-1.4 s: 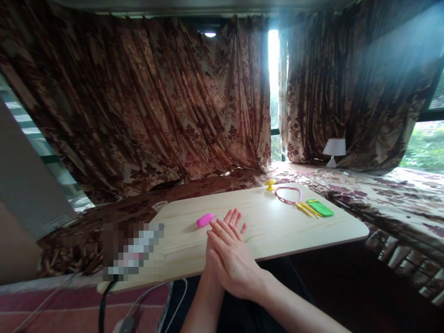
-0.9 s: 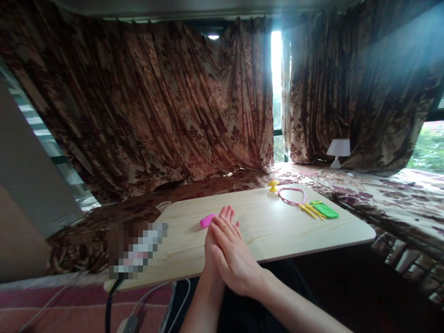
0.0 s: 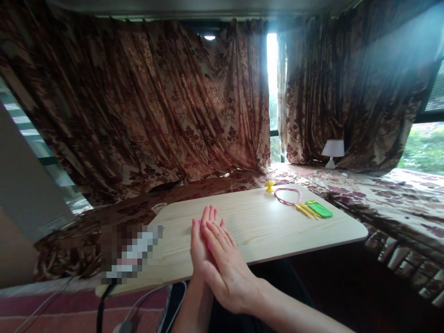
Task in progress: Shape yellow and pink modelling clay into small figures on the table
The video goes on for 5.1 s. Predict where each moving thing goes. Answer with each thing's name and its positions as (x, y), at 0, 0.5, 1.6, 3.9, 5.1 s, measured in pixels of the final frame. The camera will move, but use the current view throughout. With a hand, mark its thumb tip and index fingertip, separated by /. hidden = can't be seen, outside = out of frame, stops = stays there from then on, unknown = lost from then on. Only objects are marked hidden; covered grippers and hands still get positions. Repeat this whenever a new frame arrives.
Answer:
pink clay roll: (209, 247) (216, 238) (210, 245) hidden (227, 239)
right hand: (206, 253)/(207, 220) (210, 242)/(212, 213) (212, 247)/(210, 218) (200, 256)/(200, 220) (233, 239)/(229, 240)

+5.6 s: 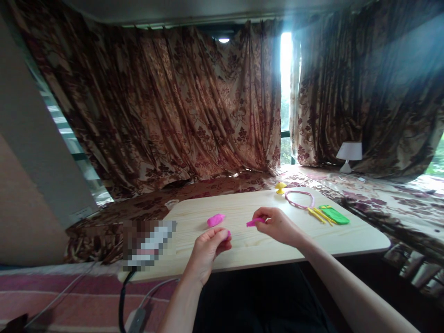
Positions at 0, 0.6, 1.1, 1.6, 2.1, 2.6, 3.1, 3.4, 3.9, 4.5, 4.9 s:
pink clay roll: (228, 236) (201, 229) (233, 232) (232, 236) (232, 241) (231, 246) (230, 242) (230, 239) (229, 236) (259, 219) (257, 217)
small pink clay piece: (255, 222) (213, 220) hidden hidden hidden hidden hidden hidden hidden hidden hidden
left hand: (228, 231)/(229, 234) (202, 226)/(206, 221) (235, 224)/(240, 224) (230, 215)/(238, 202) (226, 217)/(241, 203) (217, 212)/(236, 199) (211, 213)/(230, 198) (211, 213)/(232, 198) unknown
right hand: (258, 223)/(255, 225) (212, 215)/(213, 210) (239, 206)/(234, 200) (226, 227)/(226, 204) (234, 220)/(233, 200) (223, 244)/(227, 210) (209, 266)/(211, 222) (212, 258)/(216, 215) (226, 241)/(228, 208) (271, 209)/(265, 207) (266, 220)/(259, 212)

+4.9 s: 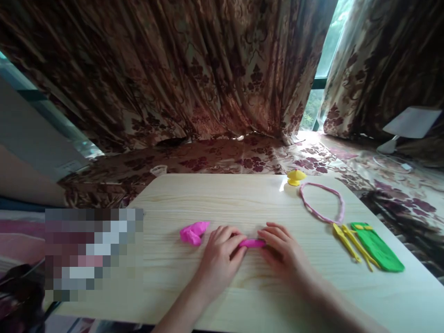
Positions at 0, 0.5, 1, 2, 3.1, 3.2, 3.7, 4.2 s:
pink clay roll: (252, 243) (248, 249) (248, 250) hidden hidden hidden hidden (232, 259)
left hand: (245, 247)/(252, 241) (240, 253)/(243, 244) (239, 255)/(246, 249) (79, 268)/(93, 244) (43, 295)/(60, 260) (42, 303)/(60, 266) (61, 243)/(72, 224) (184, 270)/(194, 248)
right hand: (265, 251)/(257, 235) (261, 256)/(252, 241) (259, 259)/(251, 247) unknown

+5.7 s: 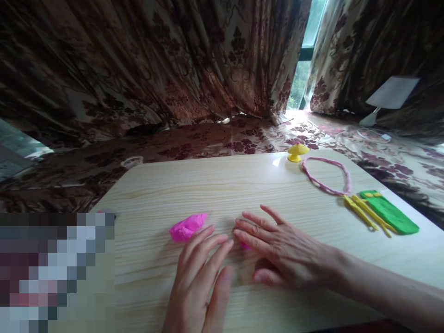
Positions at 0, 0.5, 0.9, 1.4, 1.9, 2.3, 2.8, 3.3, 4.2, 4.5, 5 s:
pink clay roll: (246, 244) (262, 245) (262, 249) (255, 251) (248, 252) (247, 254) (249, 250) (266, 270) (270, 279) (258, 242) (253, 247)
left hand: (223, 274)/(233, 246) (252, 250)/(259, 247) (243, 263)/(249, 244) (189, 273)/(202, 248) (191, 270)/(206, 247) (196, 272)/(208, 247) (208, 281)/(218, 251) (204, 278)/(214, 248) (205, 289)/(210, 254) (238, 257)/(246, 235) (237, 252)/(247, 245)
right hand: (261, 296)/(238, 242) (283, 248)/(275, 246) (283, 241)/(263, 218) (249, 311)/(233, 247) (244, 286)/(235, 233) (247, 288)/(237, 236) (245, 282)/(238, 231) (255, 330)/(240, 263) (256, 330)/(236, 276) (275, 226)/(263, 198) (278, 249)/(266, 244)

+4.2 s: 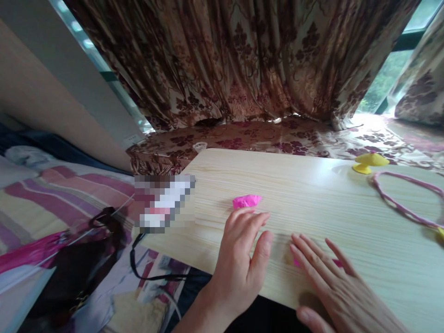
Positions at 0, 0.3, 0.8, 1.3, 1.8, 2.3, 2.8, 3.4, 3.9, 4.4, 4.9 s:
pink clay roll: (316, 263) (311, 227) (302, 232) (296, 247) (296, 249) (297, 250) (301, 253) (300, 250) (300, 253) (301, 246) (310, 263)
left hand: (268, 240)/(274, 218) (292, 231)/(301, 217) (289, 229)/(299, 227) (274, 250)/(286, 238) (274, 249)/(286, 240) (280, 250)/(289, 240) (288, 255)/(301, 242) (289, 254)/(300, 244) (292, 256)/(301, 249) (281, 250)/(294, 241) (235, 233)/(247, 219)
right hand: (296, 295)/(286, 246) (332, 219)/(321, 193) (328, 242)/(316, 233) (320, 255)/(310, 242) (322, 257)/(309, 241) (320, 260)/(308, 239) (320, 262)/(310, 246) (325, 259)/(312, 238) (327, 258)/(314, 247) (325, 260)/(312, 237) (286, 277)/(271, 250)

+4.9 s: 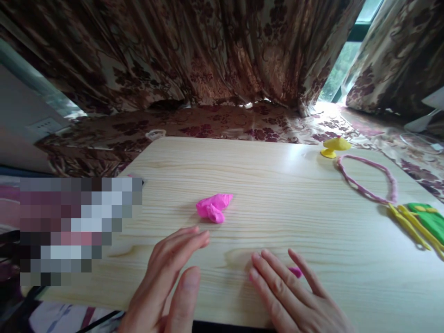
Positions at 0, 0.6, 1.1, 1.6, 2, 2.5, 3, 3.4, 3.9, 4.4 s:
pink clay roll: (291, 272) (254, 251) (269, 280) (266, 261) (264, 263) (264, 245) (275, 240) (279, 247) stops
left hand: (192, 267)/(209, 242) (194, 262)/(213, 239) (195, 257)/(212, 236) (202, 261)/(217, 238) (206, 261)/(220, 239) (228, 261)/(241, 232) (253, 240)/(261, 218) (255, 249)/(266, 238) (251, 258)/(261, 244) (249, 257)/(260, 249)
right hand: (266, 298)/(246, 268) (256, 287)/(249, 239) (264, 297)/(244, 271) (257, 301)/(246, 253) (257, 304)/(246, 255) (258, 277)/(255, 224) (300, 253)/(289, 233) (309, 257)/(295, 243) (306, 255)/(292, 242) (305, 255)/(293, 242)

